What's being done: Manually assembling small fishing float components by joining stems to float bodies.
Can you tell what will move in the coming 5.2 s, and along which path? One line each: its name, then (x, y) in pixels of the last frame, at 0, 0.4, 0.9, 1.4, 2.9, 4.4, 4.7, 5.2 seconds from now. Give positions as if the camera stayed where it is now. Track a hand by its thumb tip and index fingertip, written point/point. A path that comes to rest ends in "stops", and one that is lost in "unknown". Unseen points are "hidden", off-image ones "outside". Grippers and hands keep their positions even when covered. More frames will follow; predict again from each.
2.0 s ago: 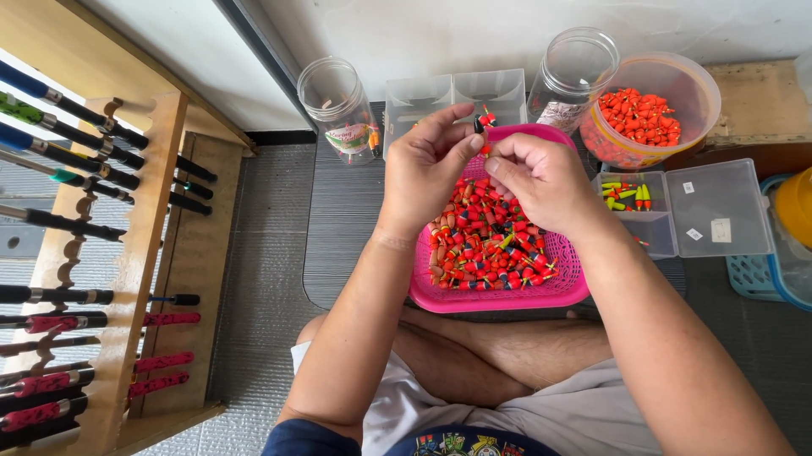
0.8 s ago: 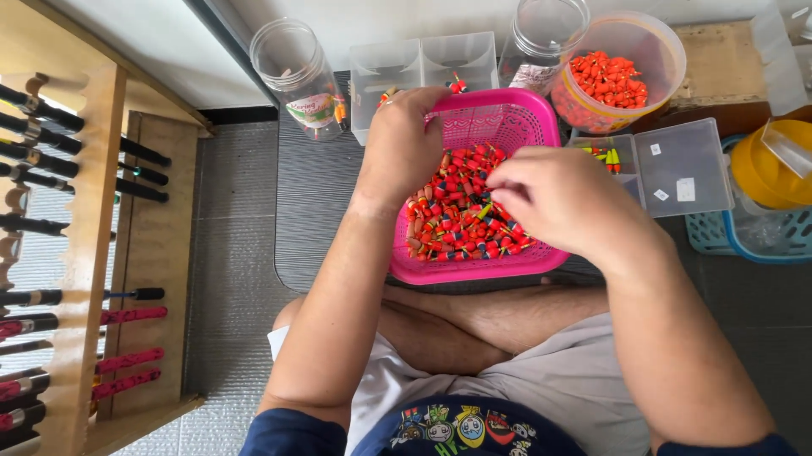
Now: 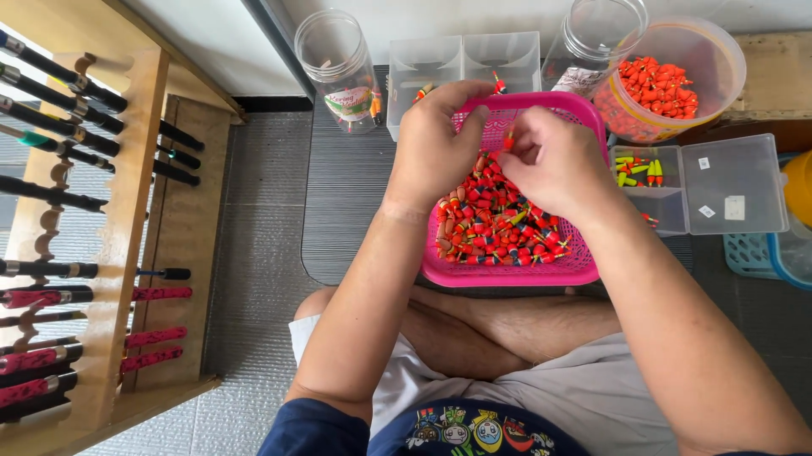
slim orange and black float: (509, 141) (527, 113) (519, 112) (515, 111) (515, 110) hidden hidden hidden
left hand: (476, 119)/(488, 90) (503, 134)/(508, 112) (496, 119)/(501, 105) (496, 111)/(502, 95) (497, 105)/(501, 94) (509, 124)/(517, 107) (511, 108)/(517, 96) (523, 143)/(522, 120)
right hand: (507, 162)/(510, 138) (555, 98)/(545, 97) (549, 111)/(539, 120) (538, 121)/(522, 128) (529, 128)/(519, 121) (543, 200)/(543, 200) (504, 177)/(505, 159) (558, 100)/(535, 88)

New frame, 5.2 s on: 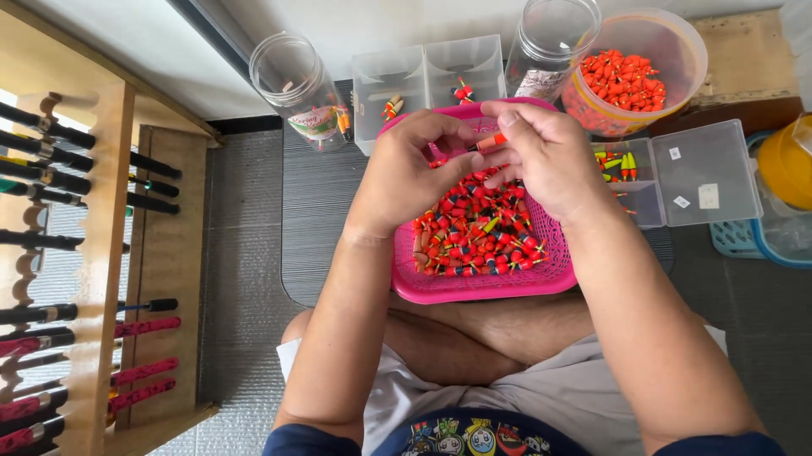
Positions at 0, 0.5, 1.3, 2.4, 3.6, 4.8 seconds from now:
slim orange and black float: (490, 142) (482, 141) (472, 132) (510, 102) hidden hidden
left hand: (476, 161)/(472, 139) (473, 153)/(469, 141) (468, 146)/(467, 126) (439, 152)/(465, 106) (438, 165)/(466, 112) (463, 134)/(466, 123)
right hand: (508, 115)/(486, 104) (499, 118)/(475, 114) (491, 129)/(481, 119) (526, 116)/(527, 101) (502, 196)/(499, 192) (478, 146)/(473, 128)

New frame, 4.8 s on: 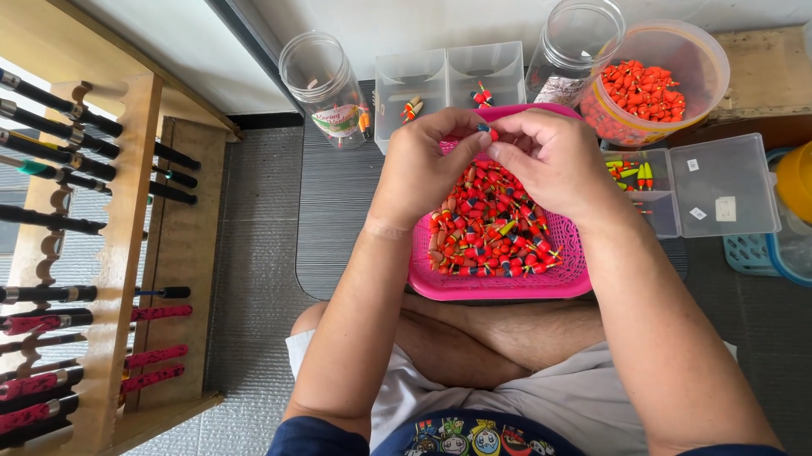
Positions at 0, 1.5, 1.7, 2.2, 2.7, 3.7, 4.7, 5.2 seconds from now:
round red and blue float: (487, 132) (484, 127) (503, 103) (528, 80) (518, 86) hidden hidden hidden
left hand: (481, 138)/(485, 126) (474, 141)/(476, 117) (466, 141)/(462, 96) (450, 160)/(475, 118) (439, 169)/(478, 119) (447, 165)/(473, 124) (480, 154)/(486, 127) (487, 158)/(489, 141)
right hand: (495, 150)/(490, 132) (508, 131)/(502, 134) (527, 108)/(520, 113) (545, 98)/(540, 100) (540, 98)/(538, 97) (507, 207)/(511, 198) (502, 150)/(502, 130) (490, 161)/(492, 144)

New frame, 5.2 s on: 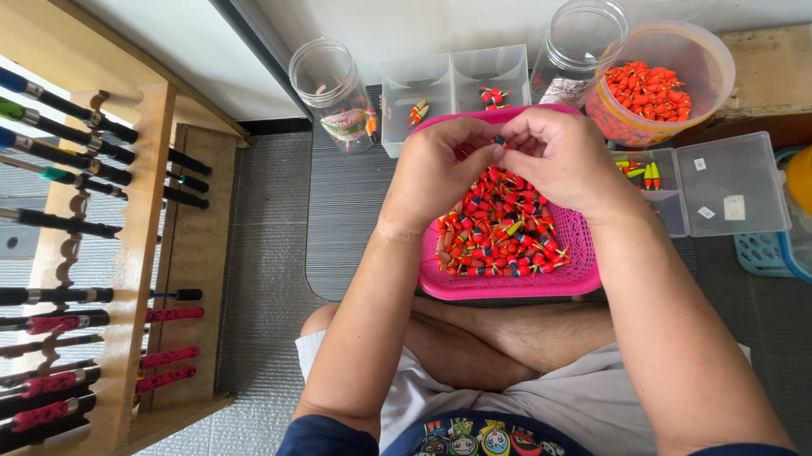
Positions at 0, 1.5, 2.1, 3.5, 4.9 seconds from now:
round red and blue float: (500, 141) (556, 62) (514, 76) hidden hidden
left hand: (494, 154)/(495, 138) (428, 134)/(420, 73) (447, 159)/(463, 103) (440, 157)/(469, 125) (493, 138)/(494, 128)
right hand: (496, 158)/(498, 141) (579, 79)/(571, 87) (542, 76)/(549, 99) (479, 218)/(467, 212) (519, 110)/(517, 119)

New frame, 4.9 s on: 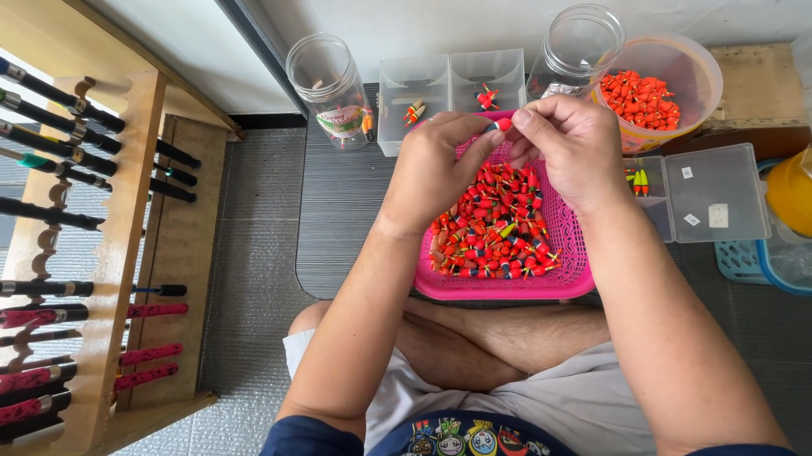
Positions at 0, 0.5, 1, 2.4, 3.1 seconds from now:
left hand: (495, 137)/(495, 127) (485, 132)/(486, 122) (483, 134)/(481, 110) (453, 151)/(473, 115) (441, 151)/(461, 97)
right hand: (520, 111)/(518, 119) (507, 127)/(500, 140) (499, 141)/(491, 152) (507, 81)/(509, 74) (485, 207)/(486, 207)

